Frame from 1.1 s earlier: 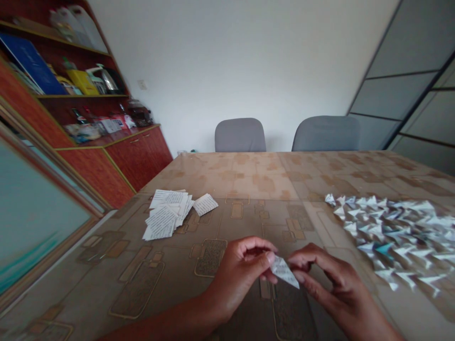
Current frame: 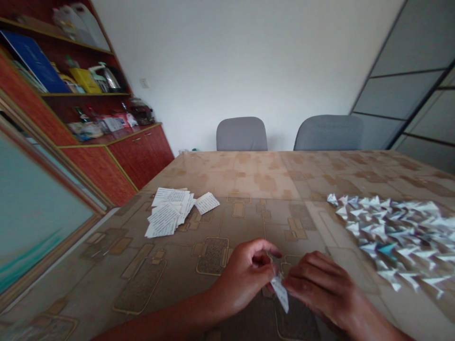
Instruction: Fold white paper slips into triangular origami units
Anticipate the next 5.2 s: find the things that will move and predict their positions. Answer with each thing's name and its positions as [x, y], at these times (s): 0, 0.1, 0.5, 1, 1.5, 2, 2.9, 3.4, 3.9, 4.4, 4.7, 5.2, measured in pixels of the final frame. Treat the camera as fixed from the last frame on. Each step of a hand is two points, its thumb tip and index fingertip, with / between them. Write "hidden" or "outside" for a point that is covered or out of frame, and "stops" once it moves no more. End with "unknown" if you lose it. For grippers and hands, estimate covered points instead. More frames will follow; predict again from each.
folded white printed paper slip: [281, 292] [280, 292] [281, 290] [288, 285] [289, 283] [290, 287] [288, 284] [287, 282] [287, 286] [286, 283] [286, 280] [289, 291]
left hand: [280, 269]/[282, 261] [282, 269]/[282, 261] [281, 271]/[282, 260] [284, 270]/[285, 255] [285, 279]/[284, 279] [287, 282]/[281, 273] [286, 277]/[280, 273] [286, 274]/[280, 260] [291, 280]/[286, 291] [290, 278]/[286, 286] [291, 274]/[285, 283] [292, 281]/[288, 293]
right hand: [291, 289]/[282, 292] [291, 292]/[282, 293] [286, 287]/[280, 288] [291, 275]/[293, 287] [298, 283]/[295, 287] [292, 271]/[295, 287] [288, 270]/[296, 279] [289, 270]/[298, 290] [287, 273]/[293, 289] [288, 267]/[294, 288] [288, 272]/[289, 292] [288, 270]/[295, 289]

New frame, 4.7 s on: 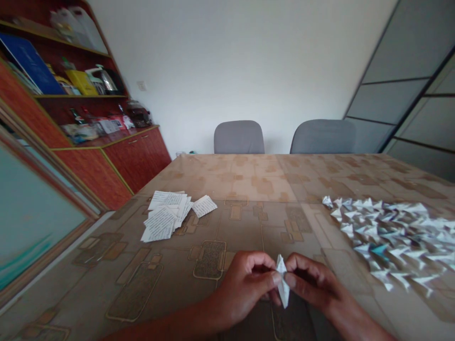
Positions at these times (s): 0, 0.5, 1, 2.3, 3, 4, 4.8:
folded white printed paper slip: [282, 282] [286, 294] [279, 277] [279, 266] [282, 280] [281, 267] [279, 265]
left hand: [287, 276]/[282, 286] [288, 283]/[284, 296] [284, 269]/[279, 281] [274, 255]/[274, 265] [280, 262]/[279, 273] [287, 279]/[283, 278] [287, 275]/[281, 279]
right hand: [284, 275]/[285, 295] [284, 272]/[292, 291] [282, 275]/[286, 291] [292, 272]/[283, 272] [289, 281]/[281, 283] [285, 271]/[293, 279] [284, 271]/[288, 283]

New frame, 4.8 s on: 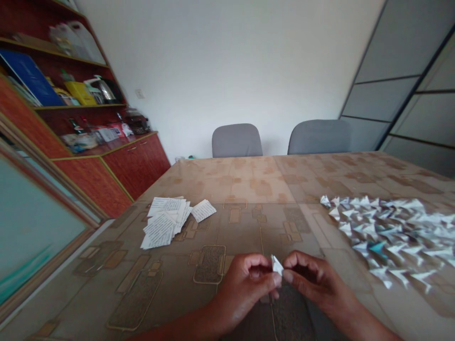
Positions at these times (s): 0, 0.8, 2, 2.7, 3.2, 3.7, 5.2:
folded white printed paper slip: [277, 266] [280, 265] [279, 270] [278, 282] [281, 277] [278, 267] [280, 265]
left hand: [285, 276]/[280, 280] [274, 261]/[280, 279] [283, 282]/[279, 281] [278, 290]/[273, 294] [283, 284]/[282, 290] [275, 265]/[282, 279] [278, 264]/[277, 255]
right hand: [282, 272]/[288, 285] [285, 270]/[286, 284] [284, 276]/[287, 291] [278, 279]/[282, 291] [281, 267]/[285, 280] [284, 273]/[285, 275] [298, 274]/[295, 278]

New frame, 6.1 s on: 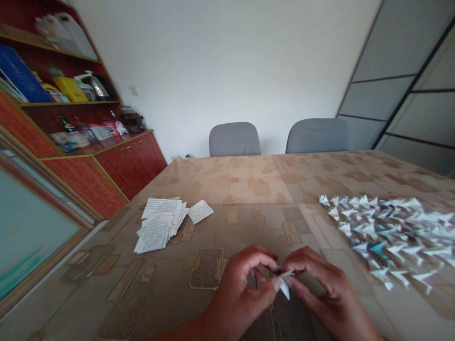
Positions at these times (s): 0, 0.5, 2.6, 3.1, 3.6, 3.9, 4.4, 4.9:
folded white printed paper slip: [284, 283] [280, 278] [288, 275] [289, 278] [297, 300] [295, 305] [286, 281] [284, 268]
left hand: [276, 281]/[281, 275] [282, 272]/[278, 279] unknown
right hand: [289, 277]/[287, 283] [287, 272]/[284, 281] [299, 273]/[301, 285] [296, 273]/[299, 285] [320, 311]/[307, 313] [307, 310]/[300, 314] [284, 273]/[295, 290] [289, 274]/[287, 279]

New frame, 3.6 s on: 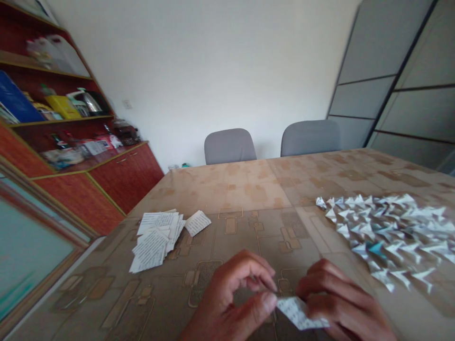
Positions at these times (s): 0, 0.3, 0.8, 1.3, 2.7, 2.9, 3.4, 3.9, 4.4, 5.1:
folded white printed paper slip: [299, 313] [298, 318] [287, 292] [285, 278] [281, 295] [283, 296] [287, 301] [281, 292] [283, 290] [283, 288]
left hand: [259, 309]/[263, 300] [293, 312]/[285, 318] [283, 289]/[284, 303] [279, 282]/[278, 299] [277, 281]/[282, 303] [277, 281]/[282, 303] [283, 289]/[289, 313] [280, 284]/[280, 299] [280, 285]/[276, 289] [282, 285]/[281, 288]
right hand: [321, 325]/[309, 327] [309, 323]/[303, 327] [285, 283]/[297, 300] [289, 285]/[288, 289] [291, 299]/[277, 298] [293, 296]/[286, 302] [288, 289]/[296, 305] [288, 289]/[288, 298] [287, 292]/[291, 307] [289, 290]/[289, 303]

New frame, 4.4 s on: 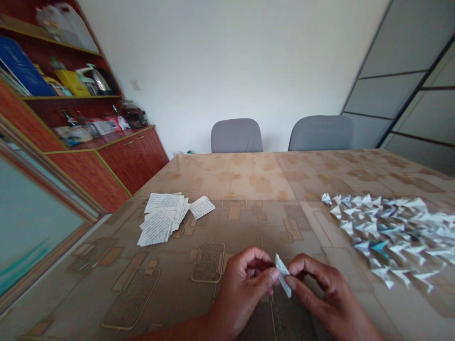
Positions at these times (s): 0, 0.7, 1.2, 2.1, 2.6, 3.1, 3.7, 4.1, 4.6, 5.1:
left hand: [281, 270]/[275, 273] [284, 270]/[281, 273] [280, 267]/[282, 280] [281, 269]/[279, 282] [281, 271]/[279, 282] [280, 269]/[278, 280] [283, 272]/[287, 280] [281, 272]/[277, 264] [281, 271]/[277, 282] [284, 271]/[280, 276]
right hand: [287, 277]/[289, 290] [289, 275]/[288, 287] [289, 274]/[285, 277] [288, 279]/[290, 288] [287, 278]/[286, 289] [293, 278]/[288, 288] [294, 270]/[288, 282] [290, 266]/[292, 285] [289, 274]/[285, 290] [293, 273]/[285, 278]

